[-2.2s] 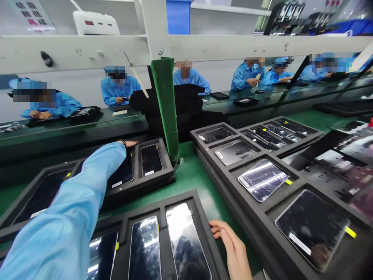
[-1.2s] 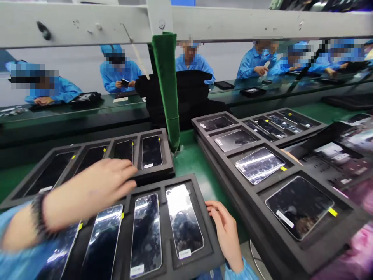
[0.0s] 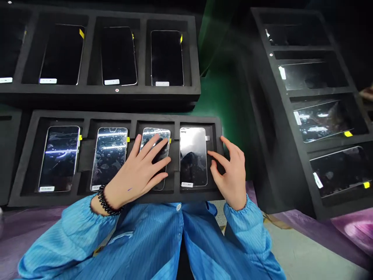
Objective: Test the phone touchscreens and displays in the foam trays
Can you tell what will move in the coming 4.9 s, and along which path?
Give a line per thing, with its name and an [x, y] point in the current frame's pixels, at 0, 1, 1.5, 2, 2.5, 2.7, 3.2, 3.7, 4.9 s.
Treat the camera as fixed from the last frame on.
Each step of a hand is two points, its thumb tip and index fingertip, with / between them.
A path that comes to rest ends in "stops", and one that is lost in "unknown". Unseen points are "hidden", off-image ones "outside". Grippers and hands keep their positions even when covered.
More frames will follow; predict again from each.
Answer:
clear protective screen film: [194, 156] [194, 156] [193, 162] [167, 50] [169, 54] stops
left hand: [166, 172]/[169, 162] [164, 166]/[167, 153] [163, 164]/[168, 151] [162, 162]/[168, 149] [160, 159]/[166, 145] [163, 157]/[168, 143] [167, 163]/[169, 152] [162, 160]/[167, 146] [138, 154]/[143, 128]
right hand: [217, 160]/[207, 154] [206, 145]/[204, 148] [211, 162]/[211, 168] [171, 38]/[179, 20] [219, 162]/[214, 155] [215, 158]/[209, 149] [215, 159]/[204, 151] [213, 159]/[208, 145] [206, 148]/[204, 127]

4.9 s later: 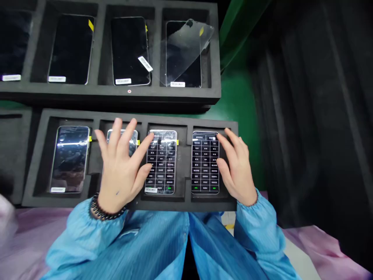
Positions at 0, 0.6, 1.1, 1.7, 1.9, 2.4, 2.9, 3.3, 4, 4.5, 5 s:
left hand: [149, 161]/[155, 133] [145, 177]/[159, 163] [156, 160]/[164, 139] [158, 150]/[161, 126] [147, 157]/[156, 131] [152, 156]/[158, 136] [168, 159]/[174, 139] [153, 168]/[163, 141] [157, 175]/[167, 155] [146, 190]/[157, 168] [149, 176]/[159, 155]
right hand: [221, 157]/[220, 134] [223, 167]/[213, 165] [215, 157]/[217, 133] [221, 144]/[219, 126] [213, 152]/[208, 135] [208, 158]/[205, 139] [220, 165]/[215, 149] [214, 173]/[209, 159] [204, 184]/[197, 168] [212, 188]/[205, 172] [217, 192]/[211, 179]

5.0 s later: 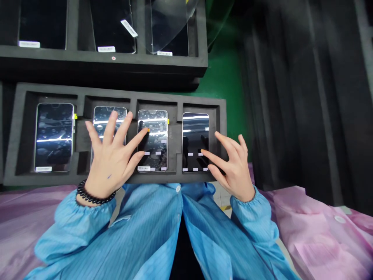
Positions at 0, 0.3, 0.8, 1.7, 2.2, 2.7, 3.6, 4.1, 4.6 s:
left hand: [141, 150]/[150, 127] [134, 172]/[148, 151] [131, 195]/[142, 163] [149, 146]/[149, 114] [140, 155]/[134, 119] [143, 158]/[133, 117] [123, 156]/[137, 138] [156, 129]/[167, 113] [158, 127]/[167, 114]
right hand: [208, 161]/[202, 151] [198, 166]/[192, 154] [194, 183]/[184, 171] [198, 177]/[187, 171] [163, 162]/[160, 147] [159, 180]/[154, 171] [210, 151]/[200, 157] [195, 125]/[190, 118] [188, 126]/[185, 118]

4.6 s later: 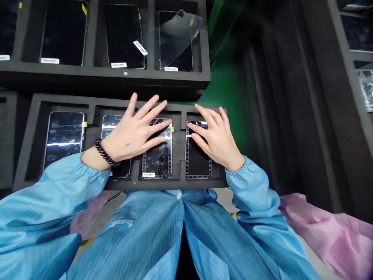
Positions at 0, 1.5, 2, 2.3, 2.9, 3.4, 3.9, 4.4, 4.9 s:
left hand: [164, 135]/[171, 122] [146, 194]/[148, 179] unknown
right hand: [191, 134]/[188, 126] [213, 181]/[207, 179] [201, 174]/[191, 140] [192, 181]/[187, 137] [213, 133]/[207, 127] [215, 137]/[210, 131] [219, 138]/[212, 132] [214, 139]/[208, 131] [212, 172]/[206, 168]

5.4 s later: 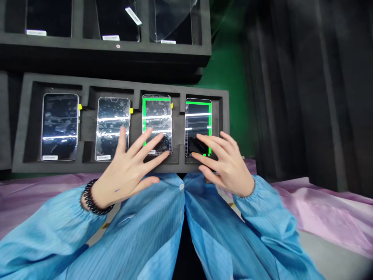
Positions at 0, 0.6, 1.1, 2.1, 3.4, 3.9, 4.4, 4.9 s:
left hand: [160, 178]/[168, 153] [152, 175]/[159, 153] [151, 153]/[149, 119] [172, 111]/[173, 96] [169, 172]/[177, 149] [145, 163]/[151, 153] [107, 142]/[123, 128] [97, 143]/[113, 126]
right hand: [201, 164]/[194, 156] [209, 163]/[204, 157] [199, 156]/[196, 132] [190, 111]/[187, 100] [201, 158]/[194, 154] [208, 154]/[199, 150] [155, 137]/[152, 127] [148, 150]/[149, 148]

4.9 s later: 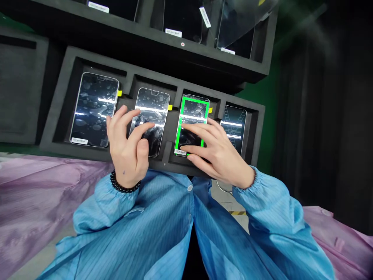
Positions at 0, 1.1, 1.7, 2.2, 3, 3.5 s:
left hand: [143, 140]/[154, 124] [145, 137]/[157, 124] [148, 137]/[154, 126] [148, 137]/[154, 126] [150, 137]/[155, 125] [151, 137]/[157, 125]
right hand: [187, 156]/[181, 151] [187, 165]/[181, 154] [197, 146]/[191, 134] [197, 159]/[187, 147] [207, 166]/[201, 159] [230, 154]/[220, 149]

